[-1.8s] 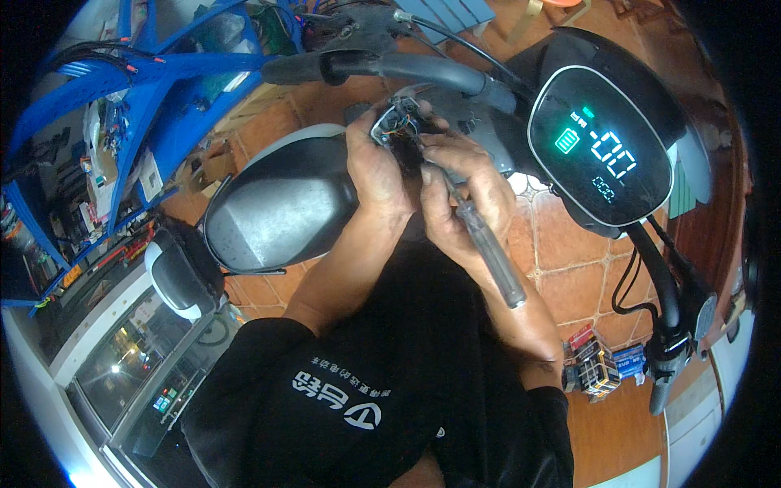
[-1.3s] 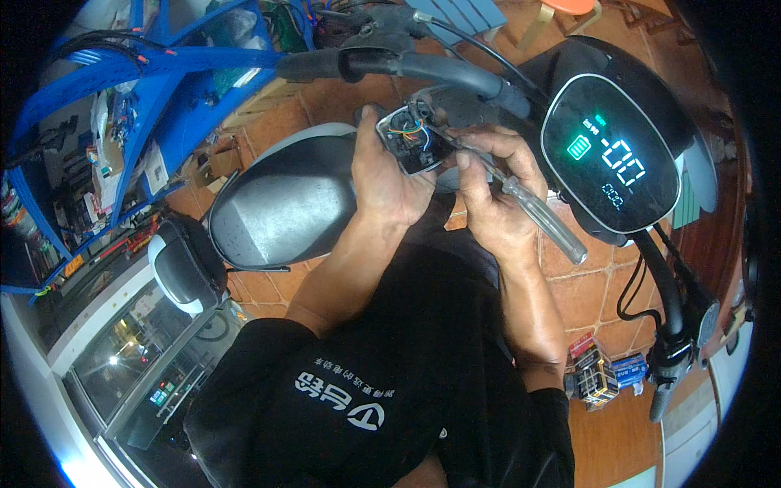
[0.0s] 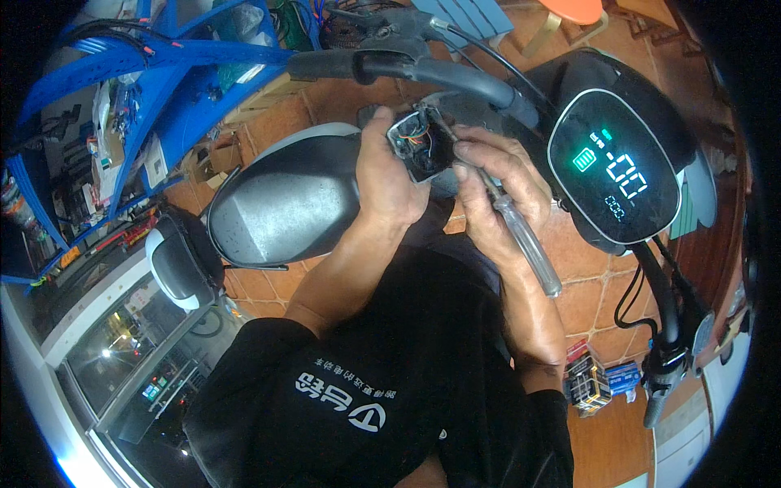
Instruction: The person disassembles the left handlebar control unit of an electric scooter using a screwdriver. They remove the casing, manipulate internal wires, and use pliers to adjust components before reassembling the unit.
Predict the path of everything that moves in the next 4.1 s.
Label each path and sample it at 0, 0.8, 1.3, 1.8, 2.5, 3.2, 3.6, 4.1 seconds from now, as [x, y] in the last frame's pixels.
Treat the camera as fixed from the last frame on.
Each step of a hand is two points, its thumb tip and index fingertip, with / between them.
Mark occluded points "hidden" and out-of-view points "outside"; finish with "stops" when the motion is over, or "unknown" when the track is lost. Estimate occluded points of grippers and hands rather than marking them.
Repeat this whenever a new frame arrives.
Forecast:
clear-handled screwdriver: [503, 204] [495, 144] [494, 130] [495, 134] [499, 140] [474, 138] [468, 148] [471, 142]
left hand: [378, 111]/[425, 103] [391, 112]/[425, 112] [429, 141]/[415, 108] [440, 156]/[417, 112] [363, 102]/[424, 117] [403, 125]/[420, 121] [399, 133]/[415, 116] [395, 129]/[412, 110]
right hand: [455, 171]/[461, 156] [448, 128]/[450, 121] [451, 106]/[444, 114] [442, 126]/[438, 130] [456, 116]/[445, 124] [433, 140]/[446, 126] stops

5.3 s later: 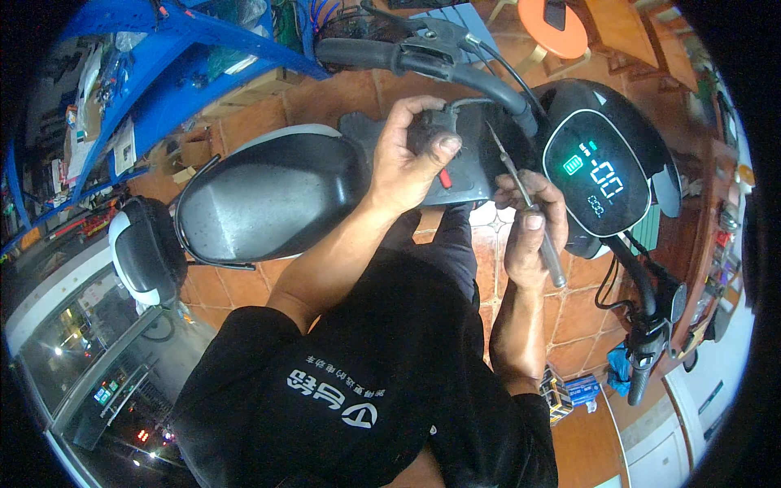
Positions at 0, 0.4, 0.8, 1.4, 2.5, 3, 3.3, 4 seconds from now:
black handlebar switch housing with wires: [432, 132] [438, 135] [443, 136] [433, 134] [432, 136] [408, 126] stops
clear-handled screwdriver: [530, 207] [526, 190] [530, 188] [526, 187] [519, 206] [480, 252] [418, 232] hidden
left hand: [456, 143]/[439, 104] [475, 157]/[444, 102] [476, 157]/[442, 104] [465, 157]/[448, 106] [419, 125]/[442, 105] [374, 109]/[438, 116] [393, 198]/[427, 208] [347, 386]/[350, 381]
right hand: [527, 215]/[525, 176] [509, 201]/[517, 170] [554, 228]/[528, 165] [536, 200]/[523, 174] [514, 223]/[515, 198] [467, 279]/[487, 231] [411, 277]/[422, 231] [268, 381]/[264, 378]

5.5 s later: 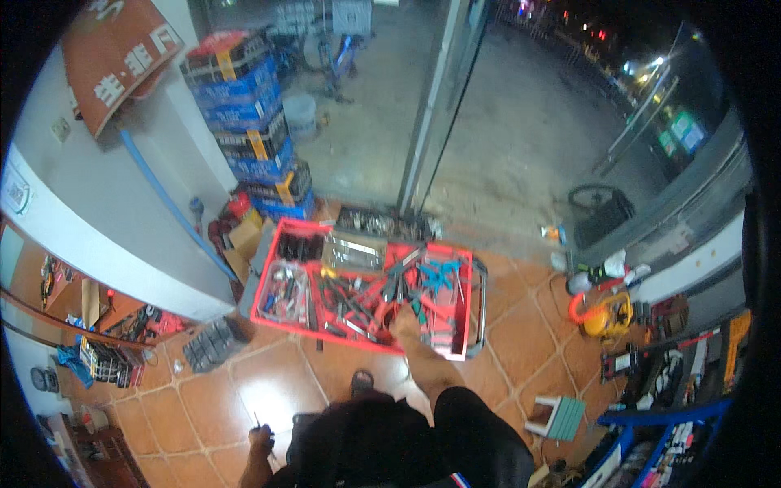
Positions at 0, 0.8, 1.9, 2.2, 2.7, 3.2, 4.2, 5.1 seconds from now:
clear-handled screwdriver: [261, 434] outside hidden hidden hidden hidden hidden hidden
red-handled scissors: [398, 305] [292, 418] hidden hidden hidden hidden hidden hidden
left hand: [266, 431]/[266, 433] outside unknown
right hand: [387, 321]/[404, 307] [243, 425]/[243, 413] unknown

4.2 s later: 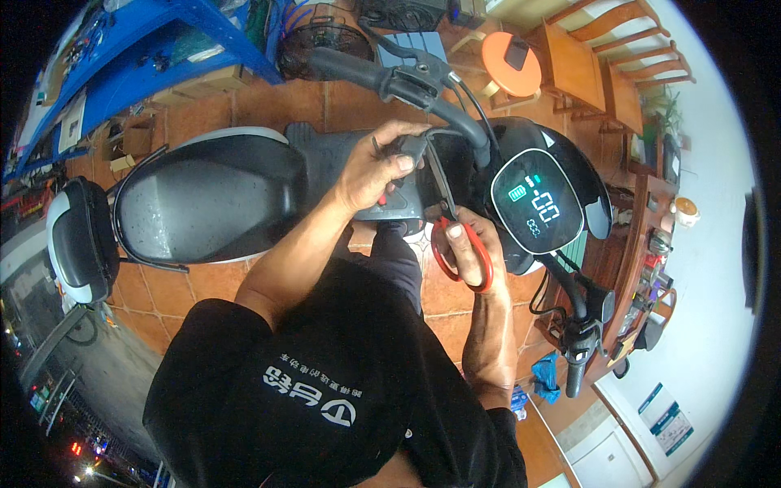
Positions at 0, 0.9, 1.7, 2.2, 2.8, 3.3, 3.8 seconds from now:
black handlebar switch housing with wires: [409, 152] [392, 157] [384, 138] [390, 157] [397, 145] [391, 149] [389, 138]
clear-handled screwdriver: [382, 168] [376, 186] [363, 168] [364, 165] [416, 257] [449, 173] [437, 165]
red-handled scissors: [451, 217] [438, 159] [387, 225] [371, 217] [340, 203] stops
left hand: [411, 163]/[424, 132] [375, 124]/[407, 131] [375, 99]/[409, 120] [373, 119]/[406, 132] [376, 117]/[416, 130] [376, 116]/[409, 138] [366, 107]/[393, 114]
right hand: [451, 228]/[431, 217] [416, 149]/[445, 139] [384, 229]/[394, 222] [352, 200]/[356, 199] [417, 275]/[425, 258] [434, 160]/[429, 154] [422, 136]/[419, 133]

